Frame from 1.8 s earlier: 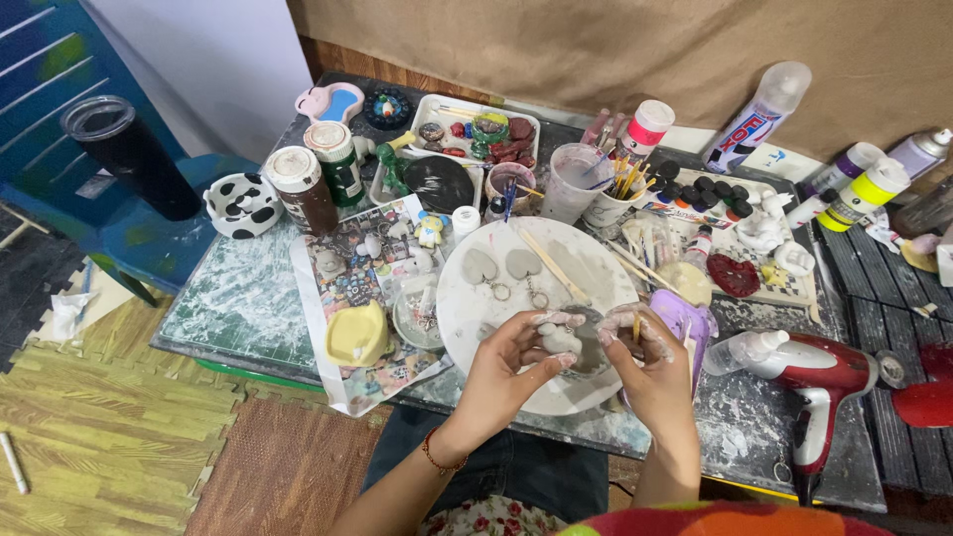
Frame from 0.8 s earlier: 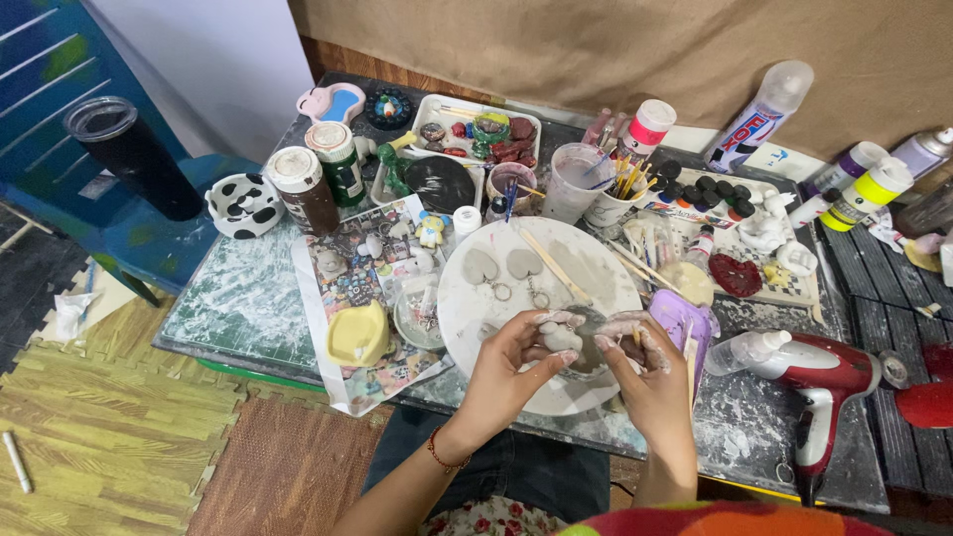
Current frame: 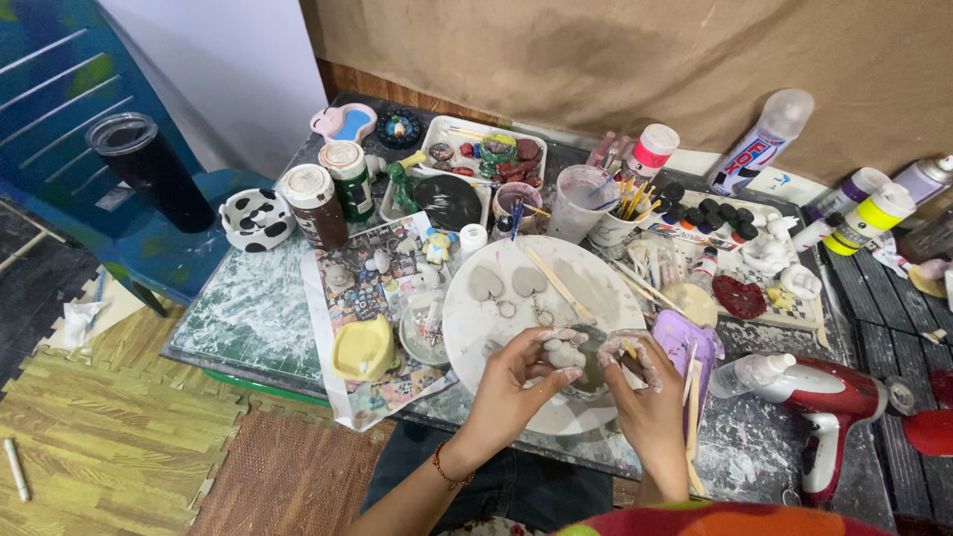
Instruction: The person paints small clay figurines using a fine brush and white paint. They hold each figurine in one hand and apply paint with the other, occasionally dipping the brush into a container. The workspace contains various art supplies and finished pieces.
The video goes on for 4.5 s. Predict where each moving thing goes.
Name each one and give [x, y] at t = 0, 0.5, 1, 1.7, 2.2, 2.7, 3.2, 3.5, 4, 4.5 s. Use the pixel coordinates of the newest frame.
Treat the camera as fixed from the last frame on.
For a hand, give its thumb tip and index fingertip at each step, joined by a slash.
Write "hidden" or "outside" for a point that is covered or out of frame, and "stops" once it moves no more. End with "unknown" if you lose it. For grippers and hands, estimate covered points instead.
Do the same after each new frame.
grey clay keychain figurine: [563, 354] [561, 351] [561, 348] [561, 349] [563, 349] [568, 350] [564, 351] [558, 350] [534, 341] [518, 343]
yellow sculpting tool: [631, 353] [637, 354] [617, 359] [628, 355] [634, 363] [634, 380] [633, 398] [621, 397] [677, 371] [664, 382]
left hand: [572, 376]/[568, 333] [569, 373]/[567, 331] [569, 371]/[564, 326] [569, 367]/[563, 326] [573, 369]/[567, 329] [578, 374]/[564, 327] [574, 373]/[544, 310] [574, 372]/[542, 315] [549, 362]/[534, 319] [525, 366]/[512, 322]
right hand: [607, 363]/[605, 346] [599, 357]/[613, 354] [604, 361]/[602, 343] [606, 361]/[606, 346] [619, 358]/[616, 365] [659, 363]/[633, 362] [629, 384]/[644, 393] [614, 383]/[628, 391] [655, 383]/[680, 378] [633, 378]/[631, 342]

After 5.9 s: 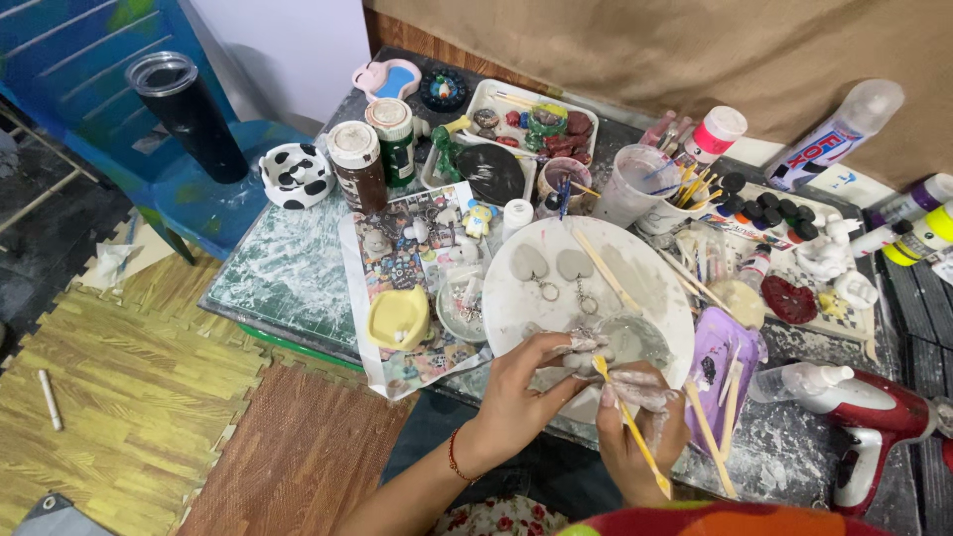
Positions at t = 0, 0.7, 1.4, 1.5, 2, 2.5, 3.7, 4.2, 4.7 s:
grey clay keychain figurine: [582, 360] [589, 357] [589, 356] [588, 354] [586, 350] [590, 351] [496, 311] [500, 310] [521, 331]
yellow sculpting tool: [631, 426] [642, 431] [628, 431] [625, 429] [636, 441] [692, 397] hidden [521, 312] [537, 303]
left hand: [582, 379]/[576, 343] [583, 379]/[573, 341] [586, 380]/[574, 329] [585, 379]/[571, 328] [588, 373]/[574, 325] [592, 373]/[584, 331] [503, 331]/[496, 288] [499, 334]/[492, 288] [521, 354]/[511, 306]
right hand: [610, 393]/[633, 378] [619, 403]/[644, 401] [601, 398]/[617, 392] [604, 397]/[618, 388] [609, 399]/[616, 399] [665, 376]/[673, 377] [565, 313]/[559, 301] [536, 349]/[535, 311] [557, 334]/[551, 304]

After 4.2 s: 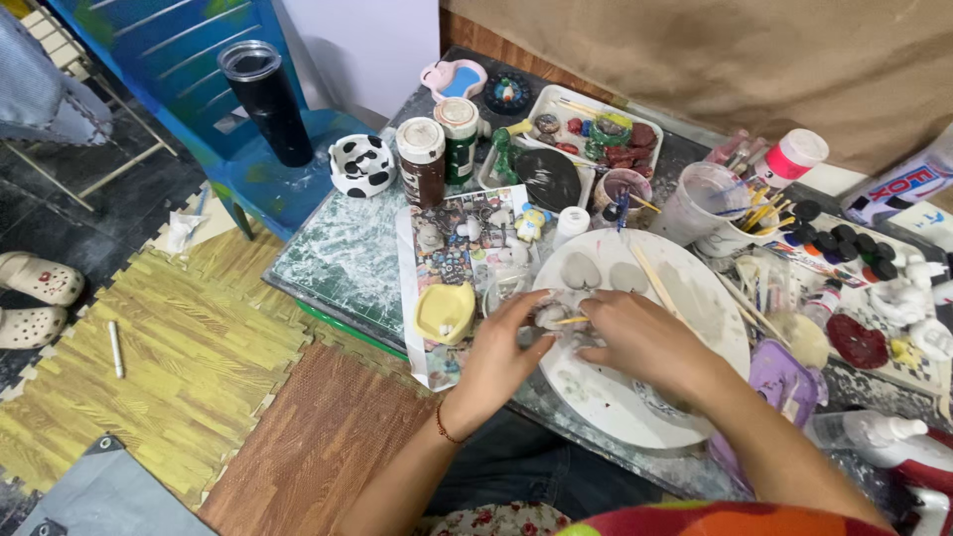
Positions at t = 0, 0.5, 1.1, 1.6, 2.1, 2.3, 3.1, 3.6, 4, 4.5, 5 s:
grey clay keychain figurine: [552, 316] [576, 338] [573, 353] hidden hidden hidden [717, 323] stops
yellow sculpting tool: [575, 320] [596, 312] [655, 332] [596, 336] [631, 318] [612, 293] [606, 340] [602, 369] stops
round grey clay figurine: [429, 235] [429, 235] [429, 235] [429, 235] [429, 235] [429, 235] [420, 228] [491, 269] [567, 306] [586, 309] [552, 309]
left hand: [550, 339]/[548, 293] [570, 362]/[564, 313] [555, 369]/[554, 327] [541, 372]/[546, 347] [511, 328]/[519, 303] [528, 325]/[530, 292] [417, 249]/[420, 223] [477, 291]/[478, 250] [531, 344]/[542, 291] [560, 367]/[574, 296] [532, 342]/[529, 296]
right hand: [585, 359]/[587, 321] [607, 347]/[603, 315] [639, 345]/[628, 333] [588, 356]/[593, 339] [621, 332]/[640, 312] [616, 325]/[631, 311] [518, 343]/[526, 304] [488, 344]/[526, 280] [555, 330]/[579, 293] [603, 333]/[566, 299] [542, 341]/[565, 303]

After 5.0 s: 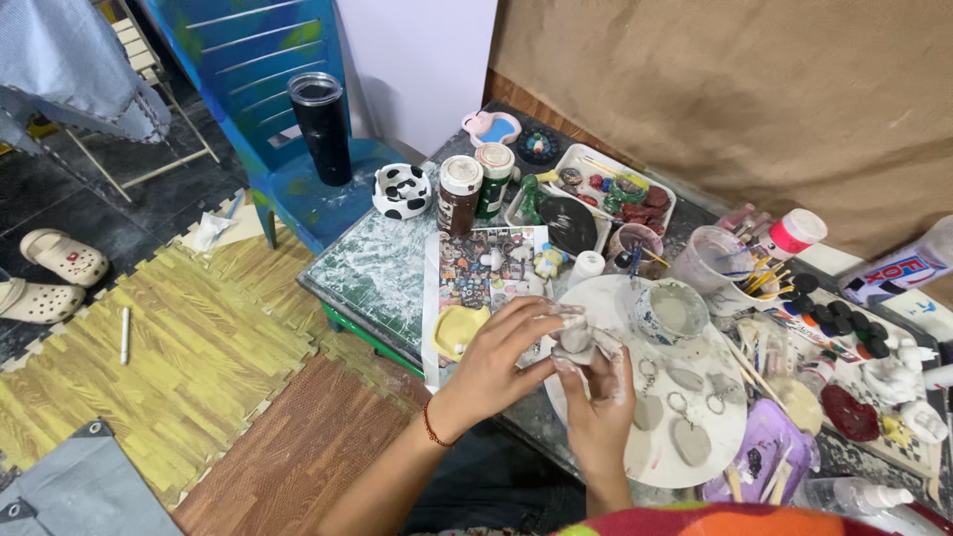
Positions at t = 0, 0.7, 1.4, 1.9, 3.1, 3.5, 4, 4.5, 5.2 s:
round grey clay figurine: [575, 338] [443, 275] [437, 282] stops
tiny white figurine: [459, 348] [459, 348] [459, 348] hidden [536, 329] [520, 322] [512, 326] [526, 338] [614, 378]
left hand: [557, 363]/[562, 320] [440, 294]/[437, 257] [423, 306]/[430, 274] [455, 308]/[464, 296] [438, 321]/[423, 298] [425, 312]/[419, 297] [493, 341]/[491, 313] [513, 353]/[508, 327] [554, 373]/[564, 340]
right hand: [564, 366]/[587, 334] [531, 373]/[552, 345] [469, 326]/[494, 300] [482, 336]/[494, 314] [545, 315]/[531, 315] [516, 322]/[514, 316] [520, 327]/[514, 312] [538, 347]/[540, 331] [623, 388]/[625, 374]

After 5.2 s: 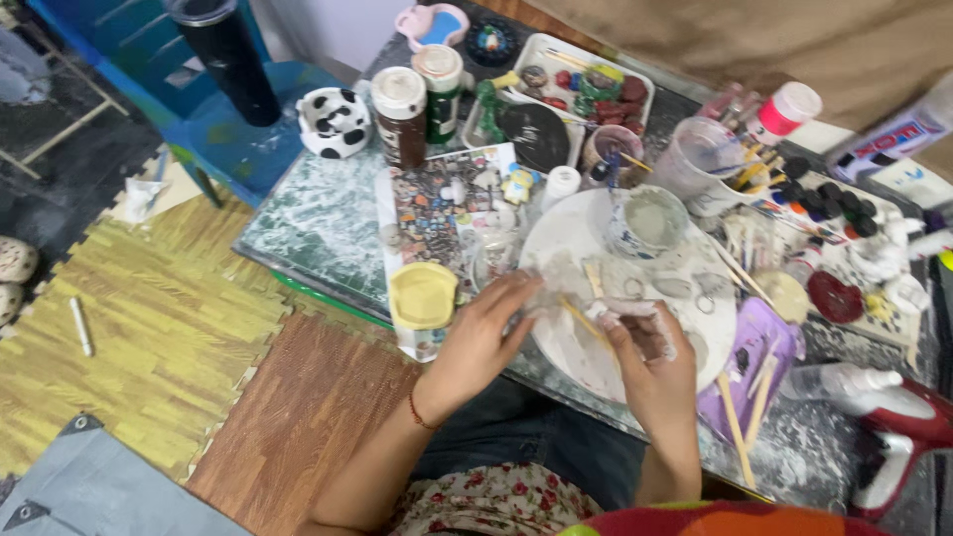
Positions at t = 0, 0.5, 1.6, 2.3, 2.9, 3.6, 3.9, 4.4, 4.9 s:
tiny white figurine: [599, 311] [637, 329] hidden hidden hidden [745, 451] [765, 444] [707, 336] [648, 229]
flat wooden brush with white bristles: [759, 400] [759, 400] [759, 400] [764, 422] [767, 455] [702, 401] [694, 379] [693, 253] [598, 178]
fine blue paintbrush: hidden hidden hidden hidden hidden hidden hidden [761, 159] [796, 134]
left hand: [532, 319]/[538, 282] [543, 325]/[548, 301] [737, 521]/[719, 427] [731, 473]/[711, 400] [778, 466]/[794, 448] [764, 452]/[760, 419] [761, 443]/[756, 401] [725, 308]/[722, 269] [649, 232]/[643, 204]
right hand: [609, 323]/[610, 308] [631, 336]/[641, 328] [750, 433]/[774, 437] [794, 452]/[784, 450] [796, 469]/[778, 445] [770, 464]/[797, 445] [800, 437]/[804, 419] [779, 153]/[797, 148] [866, 117]/[859, 116]

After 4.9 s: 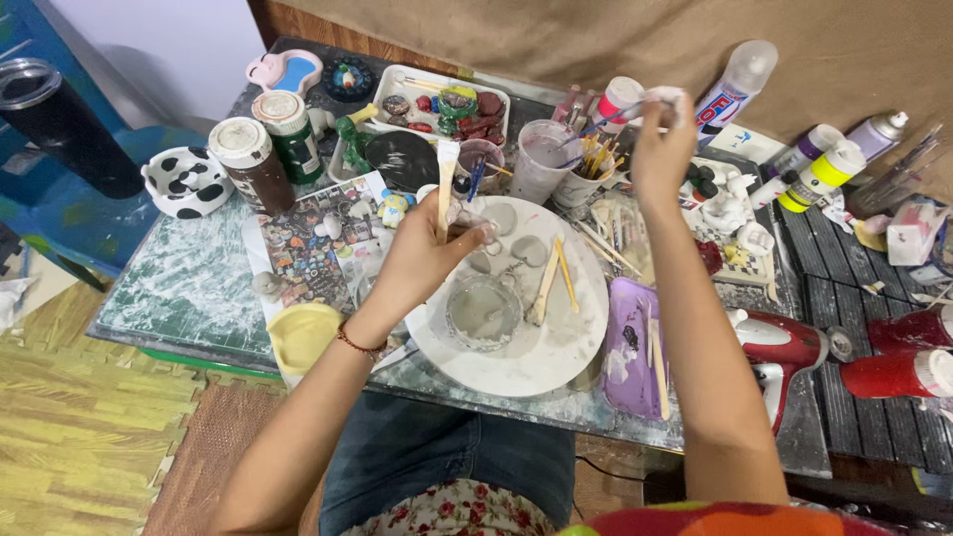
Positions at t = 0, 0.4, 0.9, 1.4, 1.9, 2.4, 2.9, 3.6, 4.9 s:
tiny white figurine: [485, 229] [465, 230] [420, 198] [419, 206] [416, 206] [435, 232] [604, 370] [606, 421] [632, 422]
flat wooden brush with white bristles: [445, 191] [419, 191] [383, 154] [385, 165] [379, 169] [388, 195] [577, 323] [593, 367] [593, 371]
fine blue paintbrush: [608, 121] [609, 123] [482, 162] [468, 167] [475, 159] [609, 174] [716, 340] [711, 416] [739, 452]
left hand: [488, 232]/[477, 207] [463, 232]/[451, 210] [419, 204]/[404, 167] [423, 209]/[407, 183] [417, 210]/[404, 183] [437, 240]/[427, 213] [596, 384]/[588, 334] [604, 427]/[584, 397] [622, 428]/[623, 392]
right hand: [653, 97]/[648, 97] [661, 98]/[660, 107] [502, 188]/[493, 164] [479, 193]/[469, 176] [479, 153]/[484, 133] [649, 180]/[644, 177] [762, 356]/[754, 354] [750, 444]/[737, 435] [776, 475]/[762, 476]

